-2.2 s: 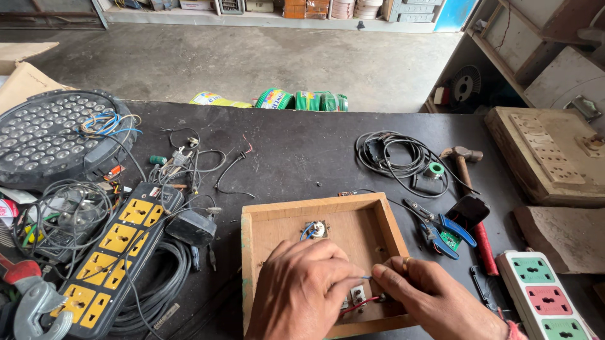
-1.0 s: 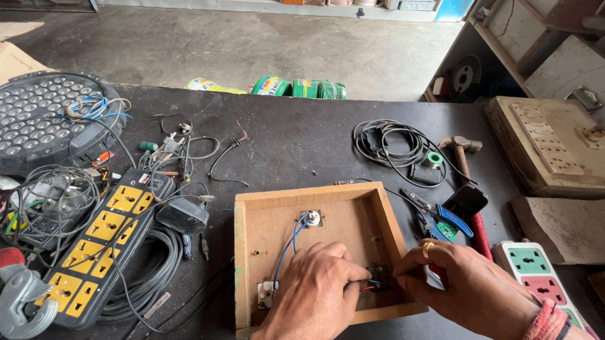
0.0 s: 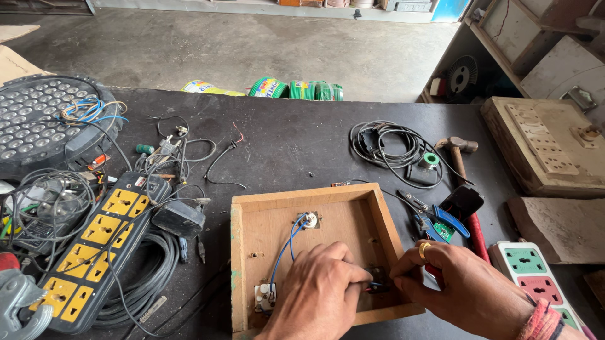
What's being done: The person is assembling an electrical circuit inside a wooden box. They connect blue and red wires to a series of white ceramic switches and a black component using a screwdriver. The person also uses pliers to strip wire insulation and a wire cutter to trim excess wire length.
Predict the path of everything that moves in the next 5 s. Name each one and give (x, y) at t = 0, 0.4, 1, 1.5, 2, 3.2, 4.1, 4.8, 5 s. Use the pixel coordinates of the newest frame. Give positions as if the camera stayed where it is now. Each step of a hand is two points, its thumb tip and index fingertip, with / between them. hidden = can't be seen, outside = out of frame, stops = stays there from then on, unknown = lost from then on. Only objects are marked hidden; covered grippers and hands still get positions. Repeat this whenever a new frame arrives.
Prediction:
red-handled screwdriver: (434, 271) (462, 222) (444, 244) (425, 254) (421, 255) (414, 272) (414, 274) (411, 272) (412, 267)
right hand: (398, 287)/(395, 279) (423, 235)/(399, 222) (453, 231)/(450, 205) (428, 243)/(432, 216) (423, 246)/(427, 217) (428, 268)/(427, 226) (417, 271)/(418, 231) (424, 268)/(421, 228) (424, 269)/(418, 225)

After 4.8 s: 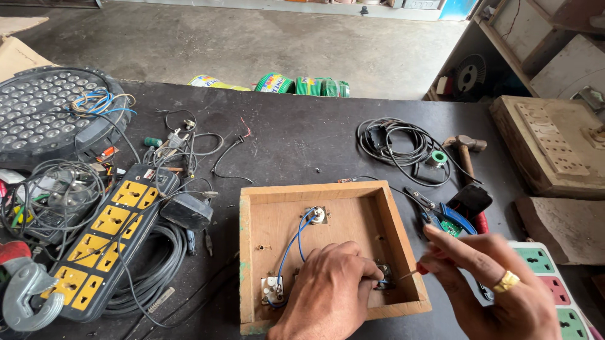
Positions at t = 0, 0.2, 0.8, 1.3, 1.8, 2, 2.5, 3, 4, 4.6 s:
short blue wire: (382, 281) (385, 282) (383, 283) (381, 282) (365, 276) (359, 273) (365, 266) (361, 274) (378, 284) (401, 281)
red-handled screwdriver: (423, 268) (423, 264) (428, 264) (431, 269) (434, 264) (430, 274) (408, 293) (409, 297) (509, 307) (509, 307)
left hand: (369, 287)/(373, 282) (372, 286)/(375, 281) (369, 288)/(373, 283) (372, 289)/(372, 277) (342, 262)/(338, 249) (342, 251)/(341, 237) (356, 264)/(361, 253) (355, 288)/(353, 269) (386, 267)/(384, 262) (419, 282)/(414, 273)
right hand: (435, 265)/(434, 224) (436, 266)/(431, 221) (424, 271)/(428, 223) (431, 262)/(440, 221) (403, 277)/(412, 248) (393, 283)/(410, 267) (376, 282)/(372, 256) (375, 289)/(369, 271) (446, 303)/(448, 275) (453, 287)/(465, 267)

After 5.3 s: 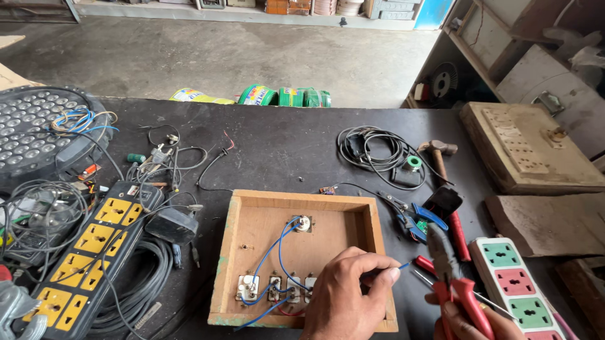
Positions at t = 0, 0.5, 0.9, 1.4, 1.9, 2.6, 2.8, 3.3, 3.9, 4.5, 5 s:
short blue wire: (383, 272) (379, 275) (378, 277) (380, 277) (377, 270) (377, 273) (378, 270) (378, 267) (372, 262) stops
red-handled pliers: (454, 283) (423, 296) (421, 298) (431, 301) (418, 309) stops
blue-handled wire stripper: (411, 214) (411, 214) (411, 214) (411, 214) (411, 214) (415, 216) (426, 225) (455, 194) (416, 278) (404, 271) (403, 270)
small green circuit board: (425, 228) (425, 228) (425, 228) (425, 228) (425, 228) (425, 228) (430, 226) (440, 221) stops
left hand: (395, 271)/(394, 268) (393, 275)/(389, 277) (391, 279)/(389, 279) (395, 278)/(391, 277) (390, 267)/(386, 262) (386, 272)/(381, 268) (387, 272)/(380, 268) (384, 267)/(376, 265) (374, 264)/(370, 257) stops
right hand: (425, 276)/(442, 267) (414, 293)/(431, 291) (411, 294)/(428, 295) (411, 298)/(427, 301) (427, 315)/(445, 321) (416, 247)/(423, 210) (420, 238)/(426, 213) (436, 200)/(448, 193) (393, 277)/(401, 246) (382, 272)/(390, 236) (381, 272)/(389, 231)

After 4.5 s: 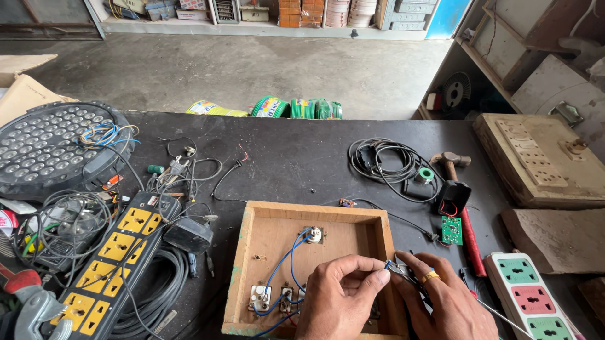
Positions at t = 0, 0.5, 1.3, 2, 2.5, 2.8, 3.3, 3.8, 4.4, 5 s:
short blue wire: (382, 271) (382, 271) (377, 270) (384, 281) (371, 283) (368, 289) (373, 281) (361, 293) (357, 302) (354, 303)
blue-handled wire stripper: (414, 281) (413, 280) (408, 280) (435, 273) (453, 268) (448, 272) stops
left hand: (385, 272)/(383, 269) (384, 273)/(381, 269) (381, 273)/(377, 273) (384, 285)/(379, 283) (377, 280)/(375, 275) (371, 275)/(367, 271) (364, 269)/(363, 266) (335, 288)/(335, 280) (333, 312)/(338, 292) (342, 302)/(336, 302)
right hand: (393, 282)/(400, 245) (391, 281)/(399, 240) (395, 287)/(406, 264) (436, 244)/(428, 235) (430, 260)/(449, 253) (412, 288)/(413, 274) (378, 299)/(370, 279) (374, 309)/(371, 300) (375, 316)/(367, 303) (372, 314)/(364, 299)

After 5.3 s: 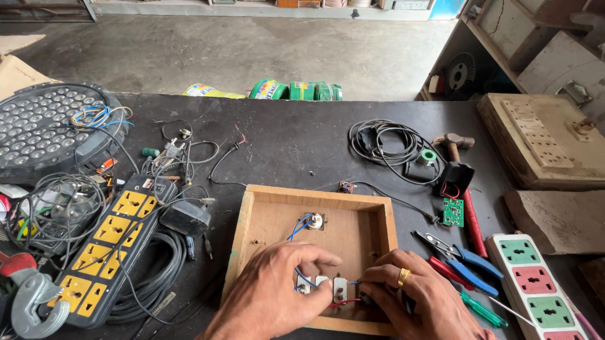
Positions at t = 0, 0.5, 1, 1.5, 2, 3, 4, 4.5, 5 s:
left hand: (327, 286)/(333, 267) (347, 287)/(342, 288) (337, 287)/(334, 276) (341, 289)/(348, 273) (343, 279)/(333, 291) (329, 294)/(340, 278) (337, 288)/(332, 283) (336, 285)/(334, 278) (338, 291)/(331, 289)
right hand: (372, 296)/(368, 282) (371, 294)/(367, 280) (370, 294)/(365, 280) (368, 292)/(364, 278) (368, 293)/(363, 277) (371, 300)/(363, 286) (368, 298)/(357, 289) stops

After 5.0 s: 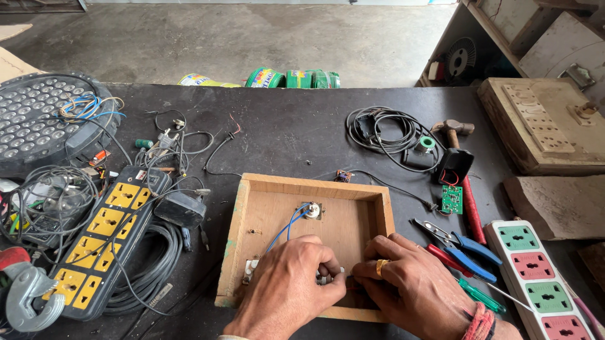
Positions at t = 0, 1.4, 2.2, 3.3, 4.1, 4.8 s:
short blue wire: (349, 275) (347, 276) (361, 271) stops
red-handled screwdriver: (468, 272) (468, 272) (451, 247) (372, 258) (369, 261) (365, 262)
right hand: (368, 288)/(356, 276) (364, 283)/(350, 273) (441, 242)/(443, 231) (372, 260)/(377, 229) (358, 271)/(369, 235) (372, 269)/(355, 234)

